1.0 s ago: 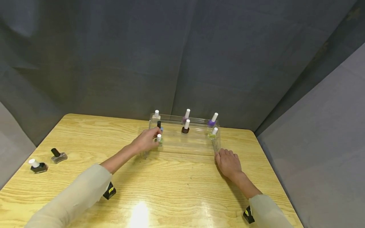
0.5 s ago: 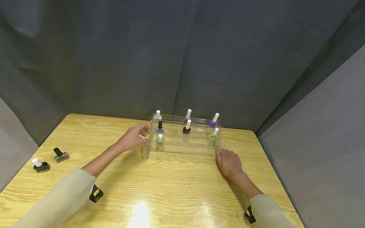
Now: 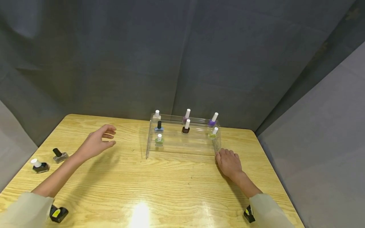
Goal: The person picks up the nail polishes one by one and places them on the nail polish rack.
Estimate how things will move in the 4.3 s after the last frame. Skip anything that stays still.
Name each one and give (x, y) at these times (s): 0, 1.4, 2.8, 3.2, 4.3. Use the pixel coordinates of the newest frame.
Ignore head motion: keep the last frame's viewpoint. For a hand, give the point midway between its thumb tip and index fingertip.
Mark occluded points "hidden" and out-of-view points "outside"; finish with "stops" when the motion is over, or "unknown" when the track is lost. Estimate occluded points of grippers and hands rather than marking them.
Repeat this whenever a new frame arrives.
black nail polish bottle with white cap: (39, 167) (39, 167) (41, 166) (43, 162) (77, 150)
left hand: (124, 135) (47, 150) (50, 161) (54, 159) (87, 147)

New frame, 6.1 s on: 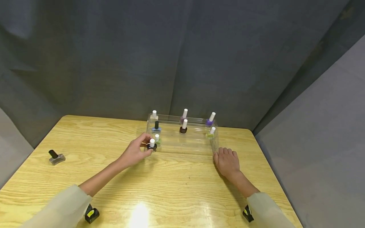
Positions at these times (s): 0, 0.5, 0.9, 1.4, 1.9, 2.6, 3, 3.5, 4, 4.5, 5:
black nail polish bottle with white cap: (152, 146) (172, 141) (179, 140) (183, 139) (183, 141) stops
left hand: (159, 144) (178, 141) (186, 140) (190, 137) (190, 140) (190, 141) (187, 139) (173, 134) (143, 132) (99, 133) (70, 140)

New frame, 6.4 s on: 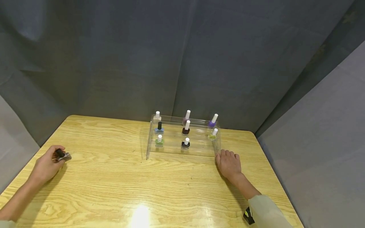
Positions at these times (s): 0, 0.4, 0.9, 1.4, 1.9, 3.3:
gray nail polish bottle with black cap: (63, 155) (66, 155) (83, 149) (101, 145) (120, 141) hidden
left hand: (74, 154) (74, 151) (90, 145) (109, 142) (127, 139) unknown

